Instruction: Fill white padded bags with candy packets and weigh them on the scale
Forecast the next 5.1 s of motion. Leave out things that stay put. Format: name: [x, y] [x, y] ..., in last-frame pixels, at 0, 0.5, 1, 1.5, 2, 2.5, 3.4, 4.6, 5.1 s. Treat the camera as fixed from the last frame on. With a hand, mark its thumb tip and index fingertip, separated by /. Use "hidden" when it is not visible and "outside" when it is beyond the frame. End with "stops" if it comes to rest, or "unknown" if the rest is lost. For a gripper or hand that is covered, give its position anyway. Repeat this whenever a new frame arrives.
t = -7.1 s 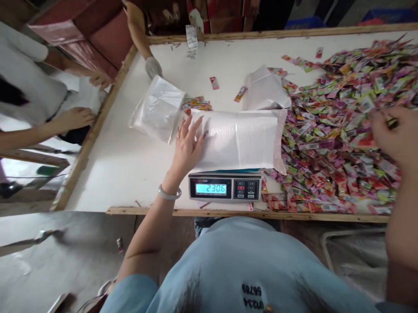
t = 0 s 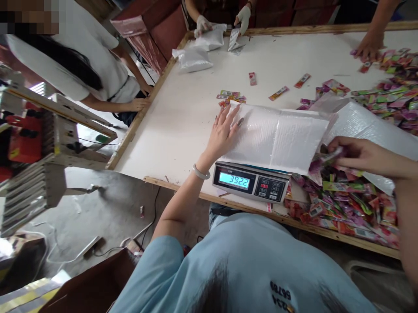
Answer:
white padded bag: [278, 139] [277, 139] [276, 140] [280, 132] [276, 137] [276, 137] [258, 136] [268, 146] [267, 109]
white padded bag: [372, 135] [372, 135] [372, 135] [372, 135] [372, 135] [372, 135] [372, 135] [374, 145] [313, 136]
handful of candy packets: [329, 156] [329, 162] [336, 159] [380, 159] hidden hidden hidden hidden hidden
left hand: [237, 123]/[240, 107] [233, 124]/[236, 107] [244, 131]/[247, 111] [244, 127]/[251, 107] [235, 127]/[240, 107] [277, 151]/[282, 114] [276, 165]/[292, 149] [310, 155]/[333, 135] [232, 112]/[240, 107]
right hand: [325, 164]/[326, 156] [326, 167]/[332, 159] [328, 168]/[342, 163] [380, 158]/[374, 151] [366, 139]/[357, 134] unknown

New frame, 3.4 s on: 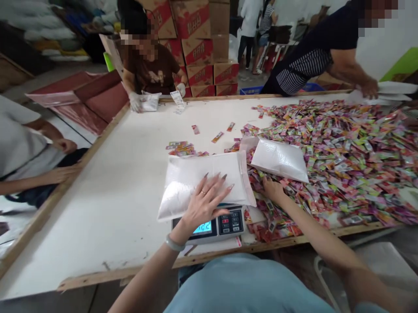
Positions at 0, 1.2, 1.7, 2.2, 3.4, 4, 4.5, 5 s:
white padded bag: [206, 183] [211, 192] [195, 169] [129, 180] [72, 168] stops
white padded bag: [279, 159] [281, 165] [246, 170] [204, 176] [213, 177] stops
left hand: [226, 202]/[232, 186] [238, 191]/[246, 172] [175, 172]/[182, 166] [128, 174]/[131, 171] [198, 175]/[194, 160] [178, 170]/[176, 154] [193, 167]/[192, 148] [211, 174]/[214, 155]
right hand: [258, 186]/[264, 179] [272, 147]/[272, 153] unknown

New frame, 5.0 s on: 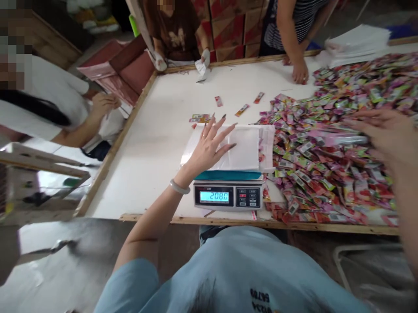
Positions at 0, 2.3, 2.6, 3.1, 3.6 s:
white padded bag: [232, 148] hidden hidden [156, 163] [103, 127]
white padded bag: hidden outside outside [237, 145] [244, 157]
right hand: [346, 117]/[354, 116] outside outside [276, 108]/[274, 121] [298, 176]/[315, 155]

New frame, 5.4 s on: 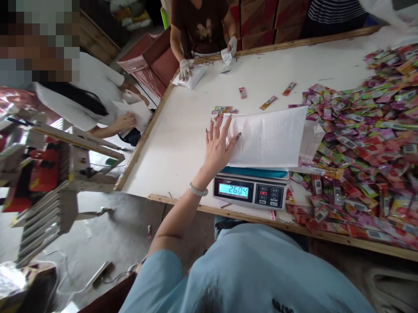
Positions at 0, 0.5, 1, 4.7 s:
white padded bag: [265, 139] [262, 138] [264, 138] [206, 125]
left hand: [234, 137]/[230, 117] [234, 136]/[232, 116] [231, 138]/[228, 118] [215, 128]/[203, 108]

